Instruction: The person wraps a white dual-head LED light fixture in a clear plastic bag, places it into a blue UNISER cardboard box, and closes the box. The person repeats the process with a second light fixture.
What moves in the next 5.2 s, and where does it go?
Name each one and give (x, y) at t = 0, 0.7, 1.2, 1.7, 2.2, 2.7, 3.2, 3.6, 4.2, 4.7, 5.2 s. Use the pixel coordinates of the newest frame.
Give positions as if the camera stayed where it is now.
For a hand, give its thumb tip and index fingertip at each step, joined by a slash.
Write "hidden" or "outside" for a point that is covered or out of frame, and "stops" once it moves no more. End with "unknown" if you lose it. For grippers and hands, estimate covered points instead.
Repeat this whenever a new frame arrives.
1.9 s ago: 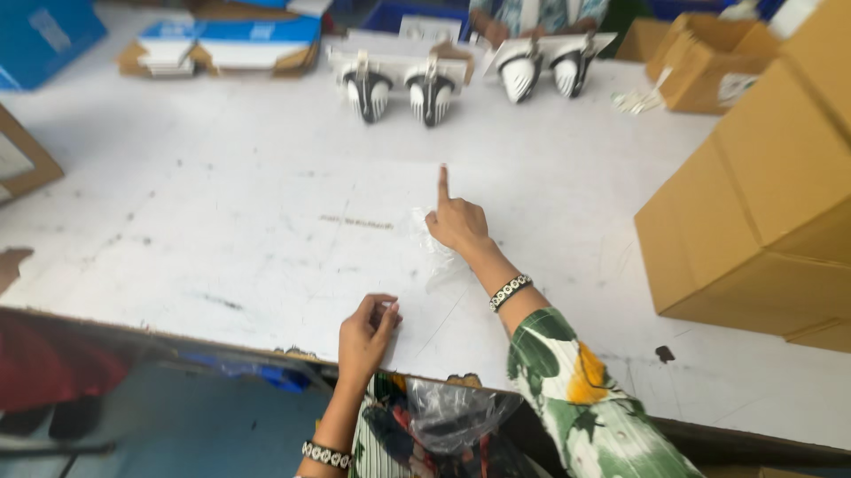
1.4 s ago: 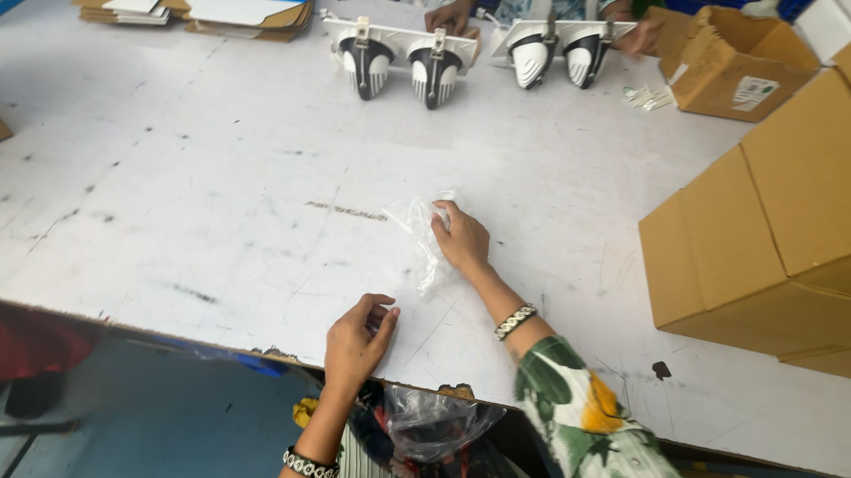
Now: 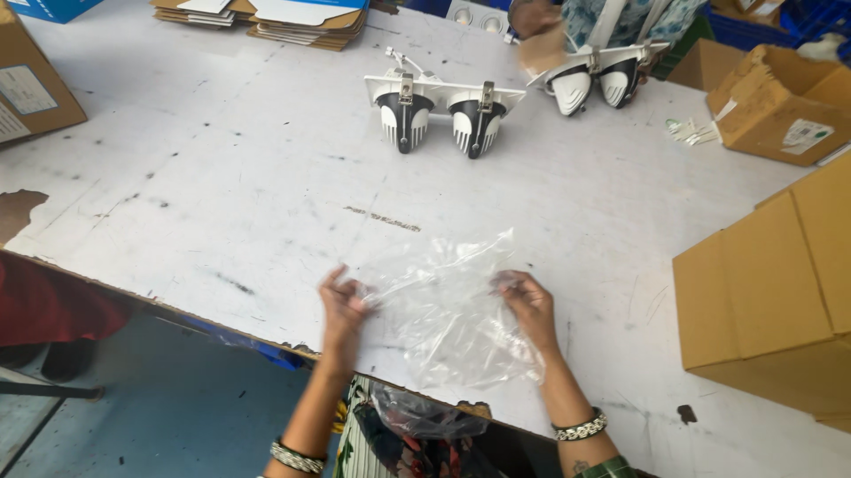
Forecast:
clear plastic bag: (445, 309) (418, 284) (419, 281) (416, 273) (343, 263) (348, 252) (351, 253) (360, 250) (364, 247) (422, 293) (527, 249)
white dual-head LED light fixture: (443, 109) (443, 109) (423, 95) (456, 148) (486, 206) (473, 195) (468, 184) (492, 192) (573, 295) (631, 345) (649, 344)
left hand: (363, 290)/(342, 260) (351, 285)/(351, 286) (352, 276)/(351, 279) (351, 274)/(351, 276) (286, 281)/(289, 276) (293, 277)/(293, 271) (295, 272)/(297, 268) (303, 267)/(304, 263) (291, 231)/(304, 225) (470, 240)/(463, 226) (566, 190)/(553, 184)
right hand: (502, 289)/(499, 276) (508, 194)/(508, 184) (468, 117)/(470, 71) (484, 172)/(497, 130) (531, 266)/(534, 256) (486, 228)/(497, 222) (477, 210)/(503, 202) (503, 217)/(540, 213) (610, 334)/(638, 305) (674, 419)/(705, 382) (641, 413)/(712, 392)

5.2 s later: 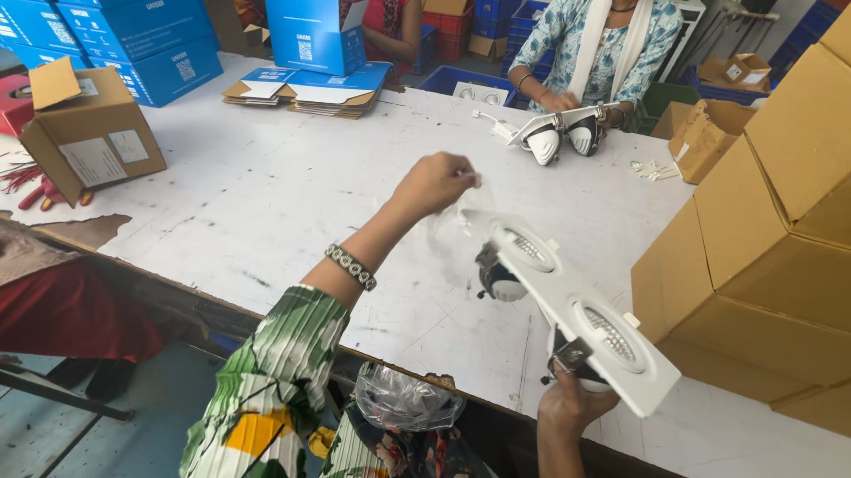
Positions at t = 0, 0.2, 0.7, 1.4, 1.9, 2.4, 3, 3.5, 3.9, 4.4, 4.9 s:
clear plastic bag: (459, 228) (423, 157) (448, 254) (429, 184) (349, 207) (375, 225) (433, 223) (434, 215) (452, 211) (460, 227) (429, 263)
white dual-head LED light fixture: (565, 305) (529, 303) (546, 297) (531, 295) (448, 319) (448, 331) (508, 303) (519, 292) (532, 294) (534, 301) (505, 308)
left hand: (479, 180)/(475, 179) (512, 207)/(506, 201) (467, 213)/(459, 215) (472, 256)/(480, 251) (493, 236)/(482, 226) (499, 271)/(502, 271) (566, 342)/(579, 322) (367, 278)/(370, 262) (442, 272)/(448, 277) (468, 303)/(471, 285) (524, 295)/(522, 282)
right hand: (558, 361)/(622, 345) (524, 376)/(567, 353) (542, 368)/(587, 346) (528, 384)/(563, 351) (507, 386)/(543, 355) (488, 384)/(525, 350) (508, 385)/(550, 347) (572, 348)/(565, 307) (589, 357)/(578, 311) (596, 372)/(576, 319) (550, 406)/(557, 360)

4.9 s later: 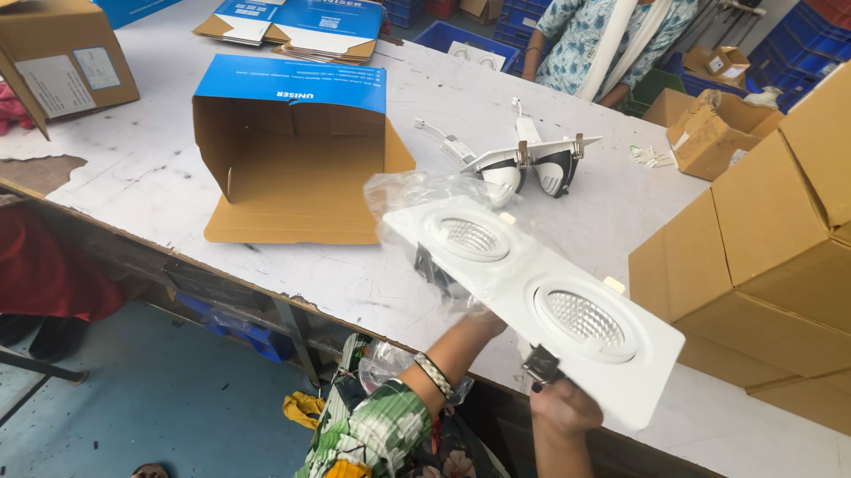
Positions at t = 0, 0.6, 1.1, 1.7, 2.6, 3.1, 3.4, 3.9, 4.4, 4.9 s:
clear plastic bag: (445, 232) (453, 237) (445, 226) (427, 223) (440, 241) (460, 240) (462, 235) (433, 244) (436, 199) (490, 267)
white dual-head LED light fixture: (525, 285) (482, 285) (478, 272) (463, 273) (451, 282) (470, 266) (468, 259) (469, 267) (525, 271) (513, 280)
left hand: (537, 274)/(534, 260) (449, 287)/(432, 258) (427, 312)/(430, 317) (472, 300)/(462, 265) (460, 298)/(460, 295) (418, 301)/(417, 294) (414, 273)/(419, 280) (436, 319)/(404, 286) (430, 270)/(430, 252) (498, 353)/(505, 341)
right hand: (565, 385)/(573, 341) (477, 357)/(510, 312) (470, 340)/(495, 319) (449, 340)/(477, 312) (441, 351)/(481, 309) (452, 330)/(492, 294) (450, 321)/(486, 290) (472, 328)/(497, 304) (523, 340)/(564, 311) (498, 349)/(529, 330)

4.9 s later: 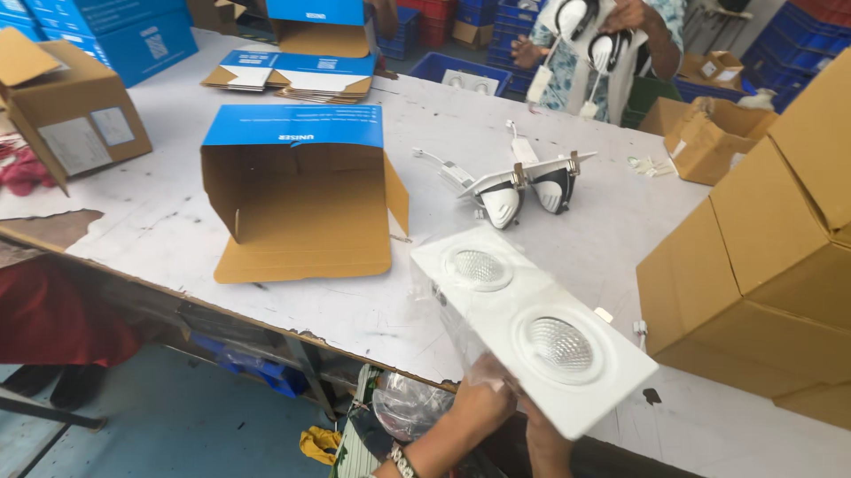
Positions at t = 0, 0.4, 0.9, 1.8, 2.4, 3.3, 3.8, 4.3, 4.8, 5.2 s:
clear plastic bag: (499, 299) (490, 299) (489, 292) (443, 284) (439, 285) (437, 298) stops
white dual-head LED light fixture: (521, 312) (501, 306) (495, 292) (448, 287) (441, 289) (434, 301) stops
left hand: (513, 388)/(519, 375) (457, 368)/(443, 341) (482, 377)/(476, 372) (467, 393)/(467, 395) (451, 387)/(458, 383) (447, 310)/(441, 290) (437, 313)/(419, 285) (425, 296)/(422, 286) (435, 287)/(435, 282) (446, 273)/(448, 280)
right hand: (512, 384)/(543, 362) (494, 358)/(544, 330) (498, 346)/(551, 318) (478, 313)/(453, 303) (506, 339)/(493, 324) (491, 294)/(492, 288) (511, 291)/(510, 273) (517, 293)/(506, 284) (503, 341)/(511, 291) (475, 321)/(475, 276)

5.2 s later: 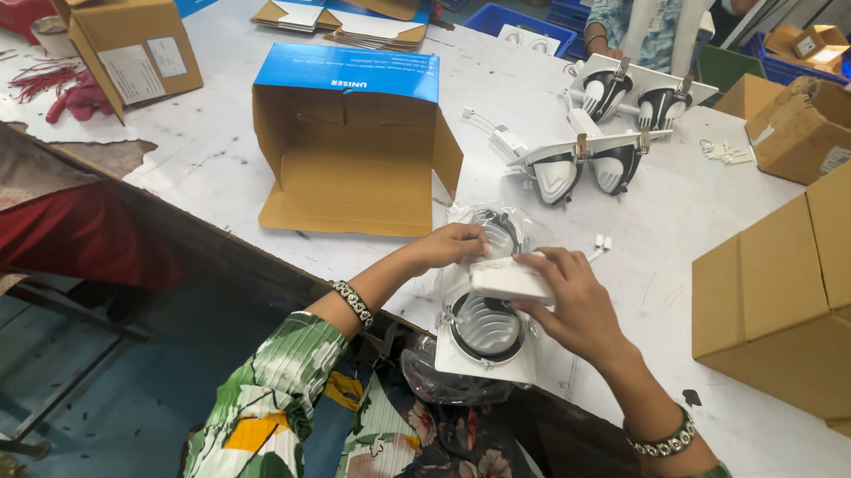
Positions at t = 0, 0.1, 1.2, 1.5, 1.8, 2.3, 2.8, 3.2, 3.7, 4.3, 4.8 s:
left hand: (483, 248)/(484, 255) (483, 245)/(483, 251) (442, 260)/(444, 261) (446, 256)/(444, 250) (464, 264)/(461, 253) (474, 289)/(480, 251) (459, 267)/(453, 236) (492, 292)/(497, 262) (487, 253)/(469, 218) (492, 280)/(490, 254) (496, 284)/(500, 264)
right hand: (512, 306)/(519, 258) (521, 305)/(525, 261) (505, 317)/(508, 282) (510, 306)/(503, 260) (506, 291)/(488, 257) (518, 300)/(536, 264) (496, 307)/(507, 290) (516, 278)/(514, 255) (523, 261)/(517, 255) (489, 275)/(492, 271) (533, 267)/(528, 276)

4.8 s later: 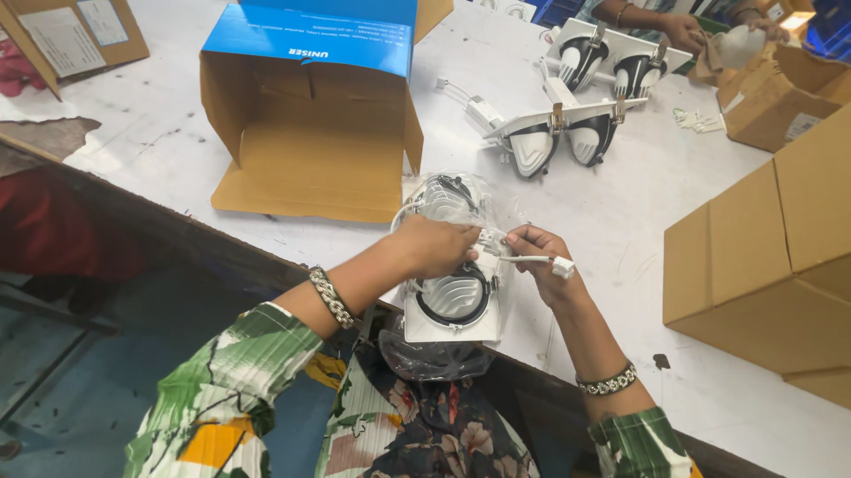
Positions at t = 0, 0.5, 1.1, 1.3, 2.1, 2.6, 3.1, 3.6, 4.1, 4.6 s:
left hand: (474, 255)/(478, 234) (458, 248)/(443, 231) (464, 260)/(462, 239) (477, 269)/(480, 247) (424, 251)/(424, 244) (432, 251)/(423, 240) (421, 254)/(421, 242) (406, 256)/(392, 248) (389, 264)/(396, 243) (420, 255)/(426, 245)
right hand: (511, 236)/(507, 245) (523, 255)/(521, 249) (500, 246)/(509, 247) (529, 242)/(530, 243) (481, 258)/(487, 247) (486, 256)/(486, 244) (487, 257)/(483, 248) (483, 334)/(477, 322) (501, 266)/(506, 241) (504, 275)/(512, 249)

